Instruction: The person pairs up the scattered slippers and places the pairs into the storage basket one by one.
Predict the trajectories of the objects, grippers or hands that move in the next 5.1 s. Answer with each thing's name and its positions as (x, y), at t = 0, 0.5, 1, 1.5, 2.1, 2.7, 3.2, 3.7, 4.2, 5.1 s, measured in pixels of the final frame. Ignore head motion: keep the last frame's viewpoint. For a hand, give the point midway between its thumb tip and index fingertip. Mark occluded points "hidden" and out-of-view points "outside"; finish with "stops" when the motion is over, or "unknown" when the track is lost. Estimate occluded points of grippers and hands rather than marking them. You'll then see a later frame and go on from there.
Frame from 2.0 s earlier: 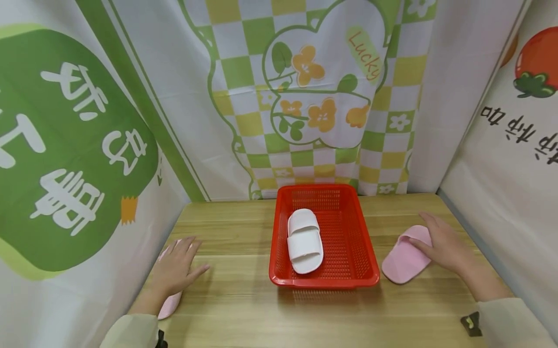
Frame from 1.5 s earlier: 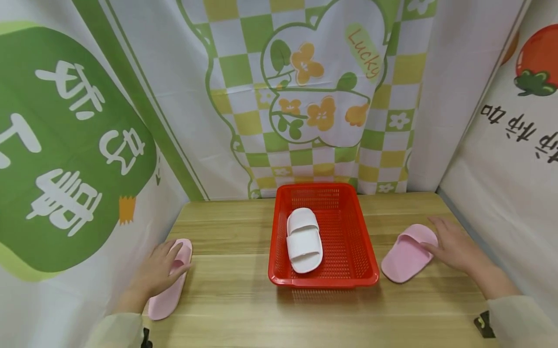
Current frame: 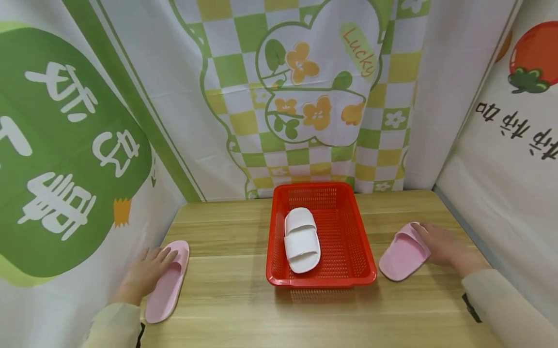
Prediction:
pink slipper: (167, 281) (167, 281) (167, 281) (167, 281) (170, 280) (170, 280) (170, 280) (176, 282) stops
left hand: (163, 260) (166, 261) (167, 261) (170, 260) (173, 260) (170, 259) (173, 259) (175, 261) (172, 268) (172, 262)

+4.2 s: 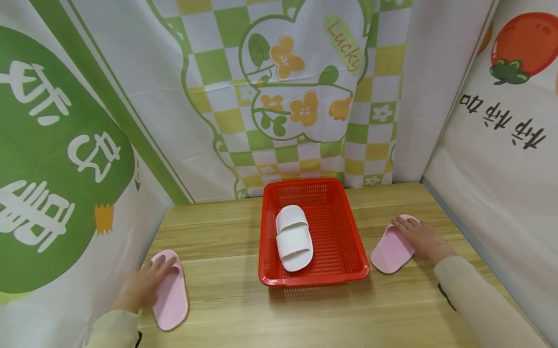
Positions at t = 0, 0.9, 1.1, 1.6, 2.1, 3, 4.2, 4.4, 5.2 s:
pink slipper: (168, 288) (168, 288) (169, 287) (171, 282) (175, 274) (187, 261) (205, 248) (207, 247) (234, 243)
pink slipper: (396, 245) (396, 244) (396, 245) (400, 242) (401, 240) (402, 237) (400, 223) (398, 221) (387, 216)
left hand: (161, 273) (161, 267) (162, 268) (160, 270) (165, 266) (175, 256) (192, 244) (193, 243) (218, 240)
right hand: (392, 229) (389, 229) (390, 228) (394, 227) (399, 228) (399, 235) (400, 224) (399, 222) (387, 216)

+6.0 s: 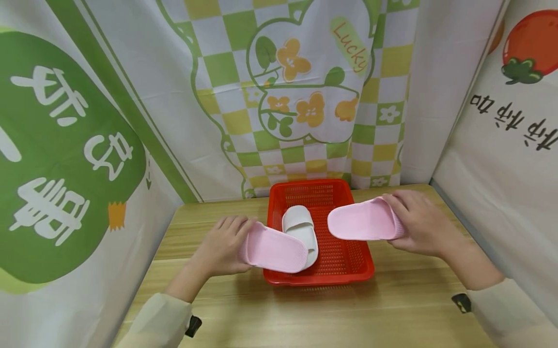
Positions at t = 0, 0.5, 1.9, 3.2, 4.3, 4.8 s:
pink slipper: (264, 246) (279, 248) (293, 241) (302, 240) (299, 238) (299, 236)
pink slipper: (374, 220) (365, 222) (339, 230) (336, 230) (330, 233) (329, 232)
left hand: (248, 240) (263, 241) (276, 234) (285, 234) (289, 233) (289, 231)
right hand: (376, 216) (366, 217) (344, 226) (338, 226) (328, 231) (327, 230)

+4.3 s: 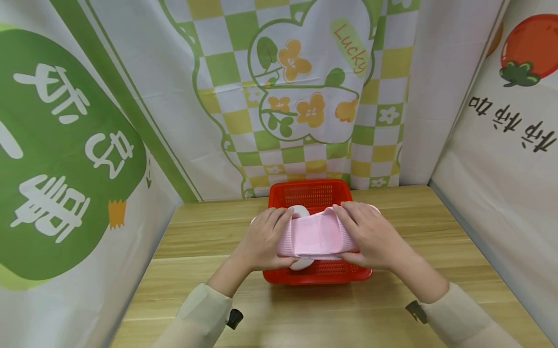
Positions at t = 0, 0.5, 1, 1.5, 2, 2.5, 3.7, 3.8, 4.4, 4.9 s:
pink slipper: (330, 232) (329, 232) (328, 229) (327, 228) (325, 229) (324, 229) (321, 232) (321, 232) (319, 235) (318, 238)
right hand: (328, 230) (327, 229) (324, 226) (322, 225) (317, 226) (313, 228) (308, 231) (308, 230) (306, 233) (305, 235)

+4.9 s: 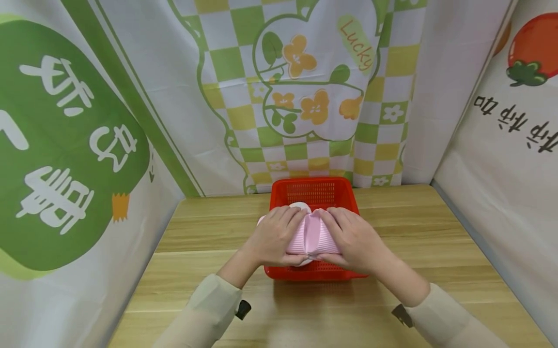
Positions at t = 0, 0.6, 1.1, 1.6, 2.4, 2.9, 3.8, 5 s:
pink slipper: (303, 236) (303, 236) (304, 238) (305, 243) (305, 243) (306, 242) (308, 235) (308, 225)
pink slipper: (321, 235) (320, 237) (322, 242) (323, 249) (324, 249) (322, 247) (323, 244) (323, 235)
right hand: (308, 232) (309, 233) (315, 241) (314, 249) (315, 251) (313, 248) (312, 246) (313, 239)

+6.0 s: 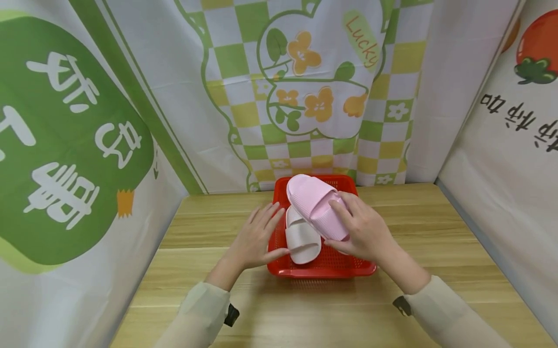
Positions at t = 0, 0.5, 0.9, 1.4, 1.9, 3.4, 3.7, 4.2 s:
pink slipper: (317, 205) (321, 202) (322, 201) (325, 201) (328, 200) (330, 215) stops
left hand: (279, 228) (273, 235) stops

